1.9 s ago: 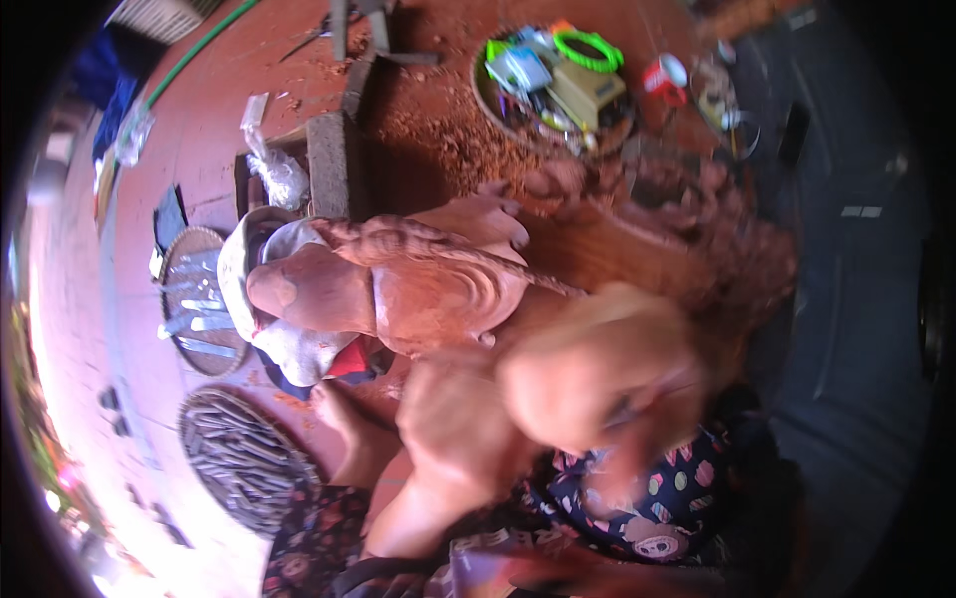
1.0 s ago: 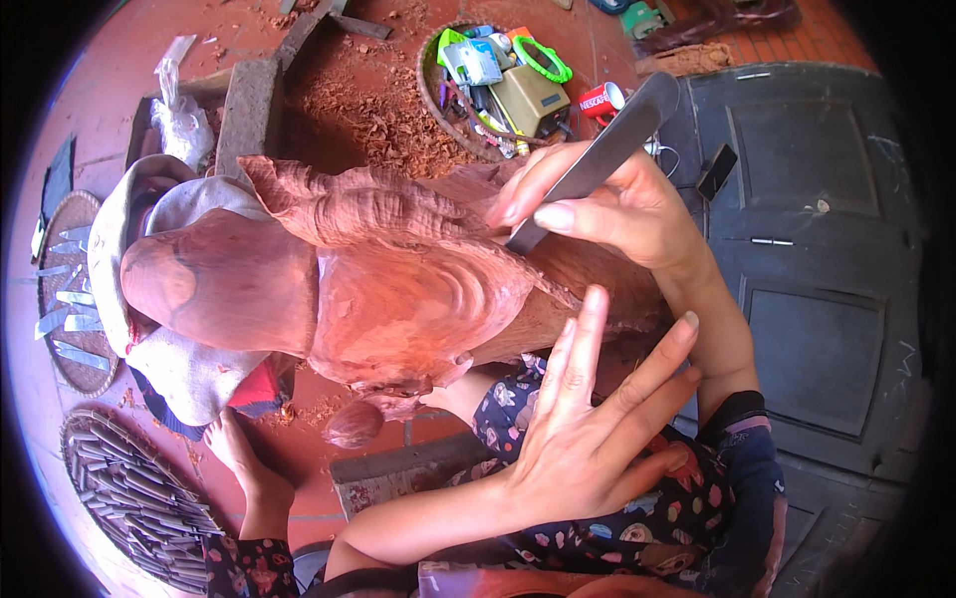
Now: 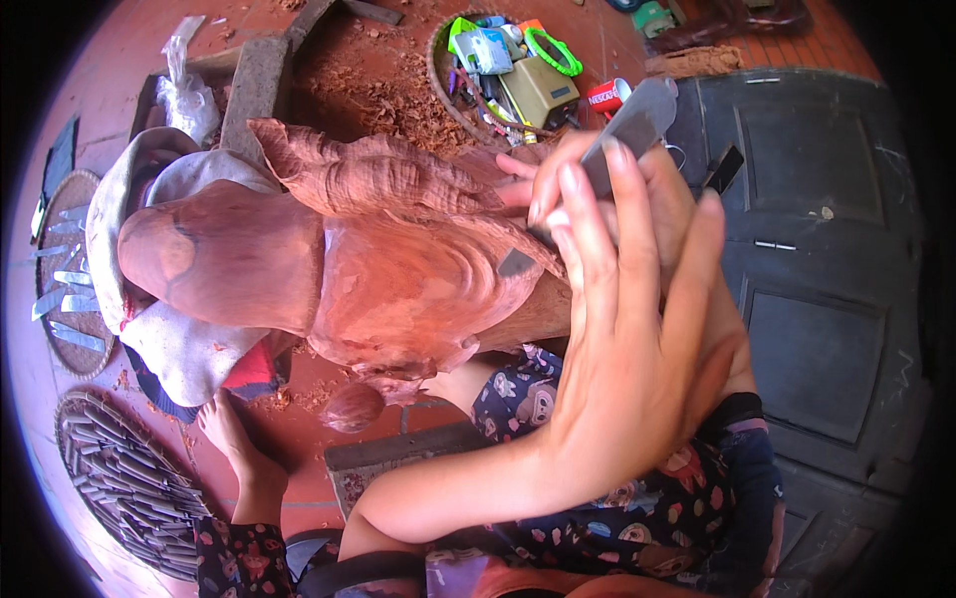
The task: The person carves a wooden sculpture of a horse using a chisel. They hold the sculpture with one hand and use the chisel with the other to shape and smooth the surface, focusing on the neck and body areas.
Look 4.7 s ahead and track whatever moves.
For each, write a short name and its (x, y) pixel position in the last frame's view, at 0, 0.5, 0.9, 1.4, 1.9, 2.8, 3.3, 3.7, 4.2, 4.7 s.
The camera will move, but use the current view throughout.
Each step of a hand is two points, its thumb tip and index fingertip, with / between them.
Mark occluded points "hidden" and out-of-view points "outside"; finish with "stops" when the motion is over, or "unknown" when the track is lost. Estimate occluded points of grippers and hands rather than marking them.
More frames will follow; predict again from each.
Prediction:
flat steel scraper chisel: (595, 169) (594, 160) (578, 154) (583, 161) (589, 166) (604, 130) (699, 208) (698, 216) (681, 238) (581, 261)
left hand: (706, 337)/(699, 190) (708, 334)/(702, 183) (707, 340)/(690, 179) (714, 353)/(703, 194) (716, 344)/(700, 185) (706, 333)/(714, 203) (544, 380)/(478, 350) (500, 405)/(473, 352) (487, 449)/(457, 409) (470, 445)/(454, 392)
right hand: (518, 213)/(503, 187) (513, 204)/(501, 183) (509, 202)/(493, 180) (506, 197)/(492, 174) (503, 185)/(489, 166) (572, 147)/(559, 128) (684, 218)/(670, 199) (684, 219)/(672, 199) (651, 252)/(646, 231) (531, 261)/(521, 247)

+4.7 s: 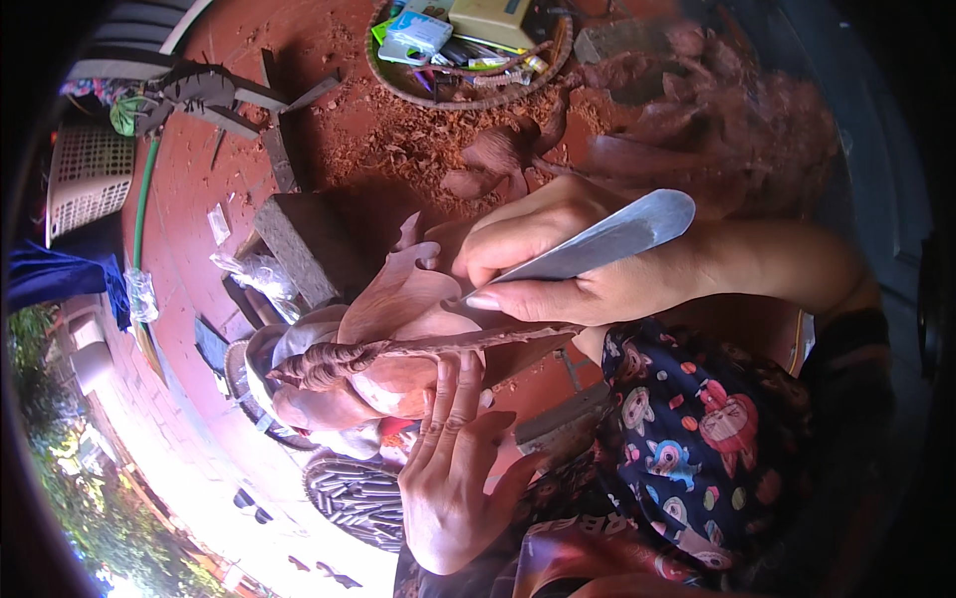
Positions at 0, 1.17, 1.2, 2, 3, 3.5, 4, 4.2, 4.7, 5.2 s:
flat steel scraper chisel: (575, 254) (566, 226) (572, 227) (712, 159) (825, 281) (807, 257) (840, 271) (861, 303) (905, 406) (751, 529)
left hand: (537, 450)/(502, 418) (549, 450)/(499, 430) (548, 451)/(499, 430) (534, 443)/(495, 412) (290, 201)/(312, 228) (361, 209)/(365, 235) (487, 268)/(433, 258) (541, 226)/(511, 219) (561, 351)/(525, 358) (577, 344)/(549, 330)
right hand: (498, 306)/(497, 285) (479, 295)/(481, 280) (481, 297)/(482, 281) (628, 175)/(633, 184) (817, 270)/(801, 267) (807, 248)/(789, 243) (855, 273)/(844, 261) (913, 341)/(907, 308) (907, 415)/(901, 411) (744, 530)/(730, 508)

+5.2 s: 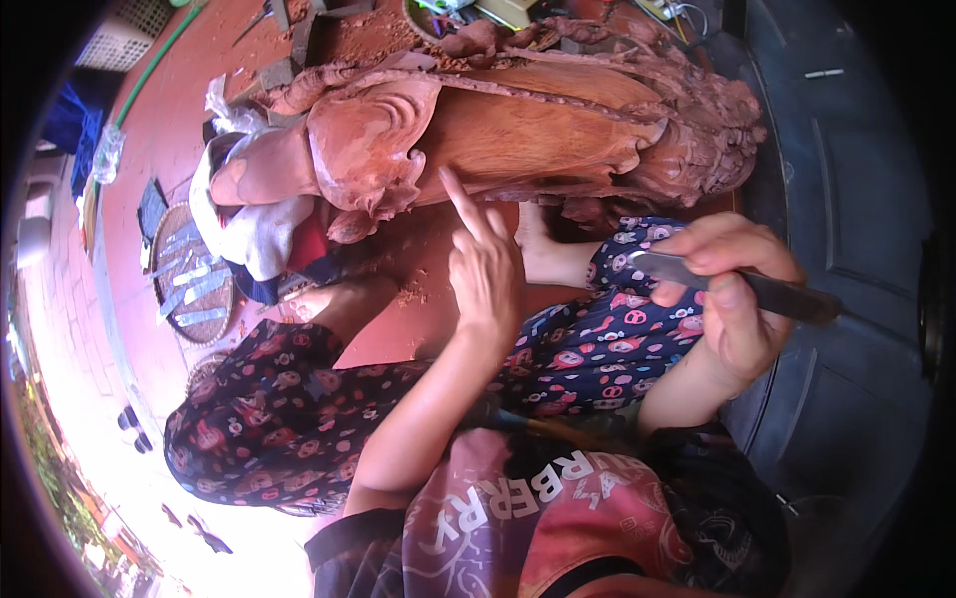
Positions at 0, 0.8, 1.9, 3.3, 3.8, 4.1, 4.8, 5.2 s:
flat steel scraper chisel: (735, 286) (778, 294) hidden (743, 253) (767, 301) (782, 338) (809, 453) (851, 533)
left hand: (503, 239)/(479, 215) (539, 196)/(535, 132) (523, 284)/(508, 272) (490, 231)/(461, 227) (513, 305)/(505, 271) (579, 235)/(575, 201) (577, 192)/(570, 170) (468, 260)/(459, 254)
right hand: (726, 283)/(696, 262) (754, 268)/(729, 257) outside/(793, 594) (787, 247)/(742, 208) (872, 387)/(859, 418) (847, 515)/(826, 538) (789, 536)/(776, 541) unknown

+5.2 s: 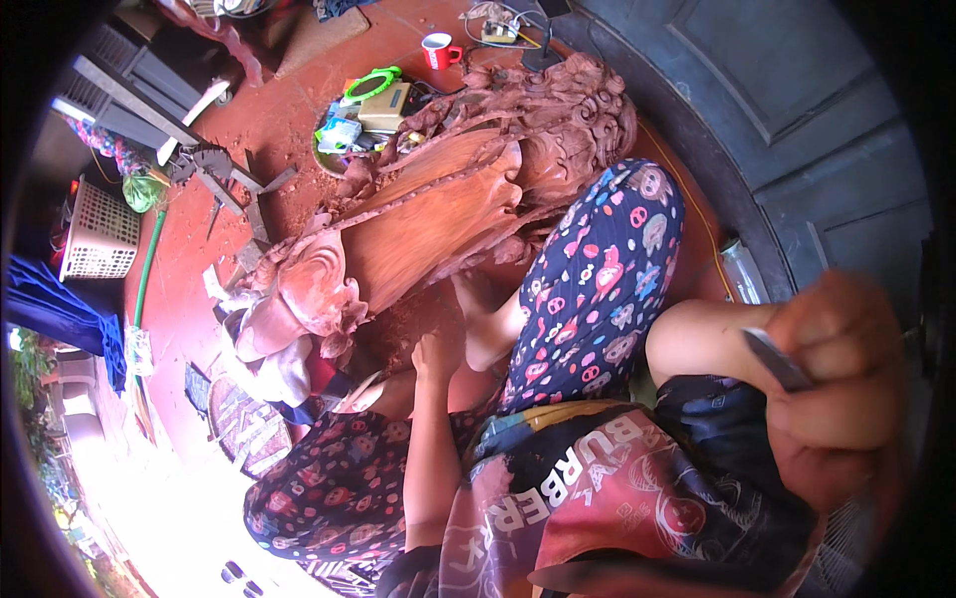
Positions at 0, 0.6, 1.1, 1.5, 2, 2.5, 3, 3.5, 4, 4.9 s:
flat steel scraper chisel: (792, 374) (799, 526) (734, 434) (617, 308) (388, 173) (441, 126) (413, 130) (424, 139) (437, 171) (444, 134)
left hand: (457, 330)/(450, 329) (471, 337)/(466, 331) (479, 330)/(476, 329) (470, 307)/(465, 302) (501, 346)/(496, 320) (537, 457)/(525, 416) (438, 374)/(434, 385) (451, 388)/(430, 384) (495, 337)/(477, 299) (430, 314)/(409, 300)
right hand: (810, 493)/(782, 429) outside/(777, 569) unknown

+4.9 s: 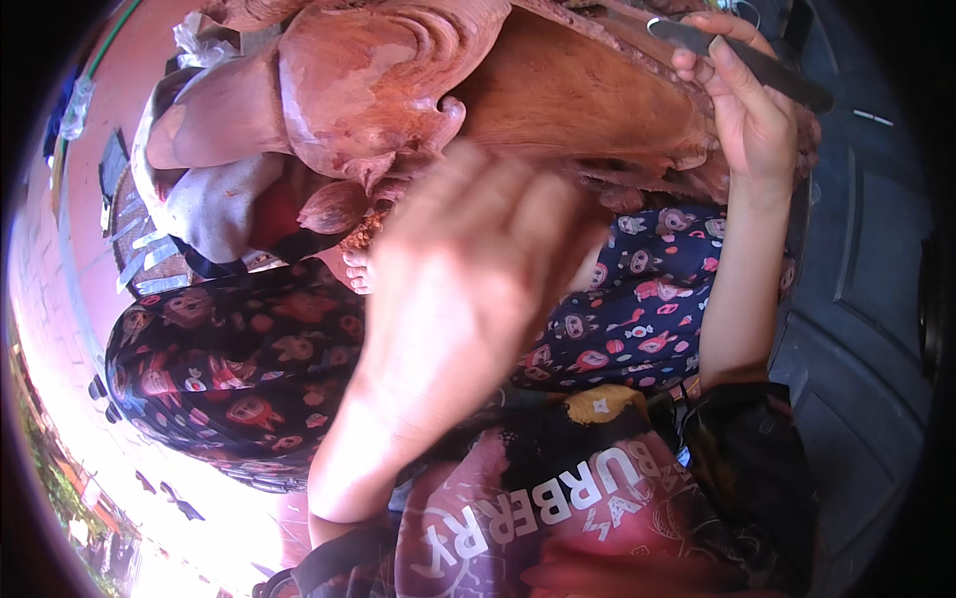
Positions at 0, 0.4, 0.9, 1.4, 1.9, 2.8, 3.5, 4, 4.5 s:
flat steel scraper chisel: (739, 61) (735, 66) (730, 182) (729, 164) (748, 88) (673, 275) (703, 254) (730, 38) (685, 118)
left hand: (567, 252)/(551, 209) (335, 114)/(289, 64) (636, 301)/(624, 151) (610, 281)/(575, 164) (581, 262)/(595, 211) (565, 255)/(567, 178) (561, 264)/(586, 212) (626, 282)/(613, 219) (626, 243)/(623, 186)
right hand: (727, 49)/(696, 20) (716, 55)/(682, 27) (659, 272)/(660, 229) (661, 226)/(630, 208) (738, 91)/(681, 86) (625, 372)/(617, 265) (628, 279)/(639, 251) (647, 66)/(627, 60) (588, 114)/(601, 58)

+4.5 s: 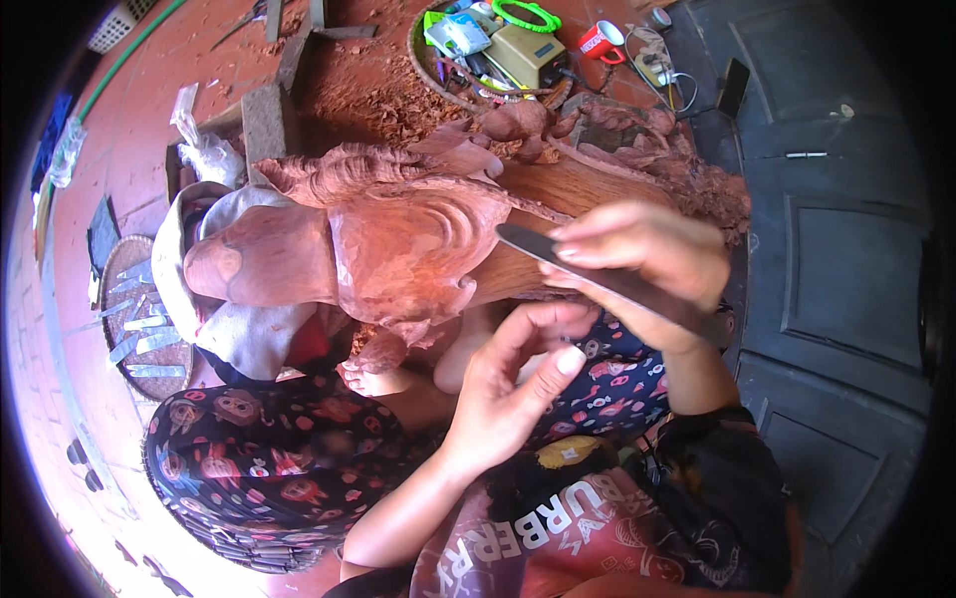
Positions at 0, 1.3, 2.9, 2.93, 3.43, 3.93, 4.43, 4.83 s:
flat steel scraper chisel: (612, 284) (556, 321) (563, 329) (566, 342) (554, 344) (555, 328) (548, 330) (609, 288)
left hand: (578, 356)/(575, 311) (497, 295)/(550, 243) (515, 294)/(584, 238) (512, 304)/(581, 244) (490, 305)/(553, 254) (504, 297)/(577, 243) (495, 301)/(561, 262) (563, 286)/(623, 240)
right hand: (554, 284)/(564, 252) (511, 282)/(511, 262) (535, 289)/(530, 280) (534, 292)/(527, 282) (515, 294)/(514, 280) (528, 289)/(527, 270) (520, 281)/(520, 282) (556, 264)/(548, 241)

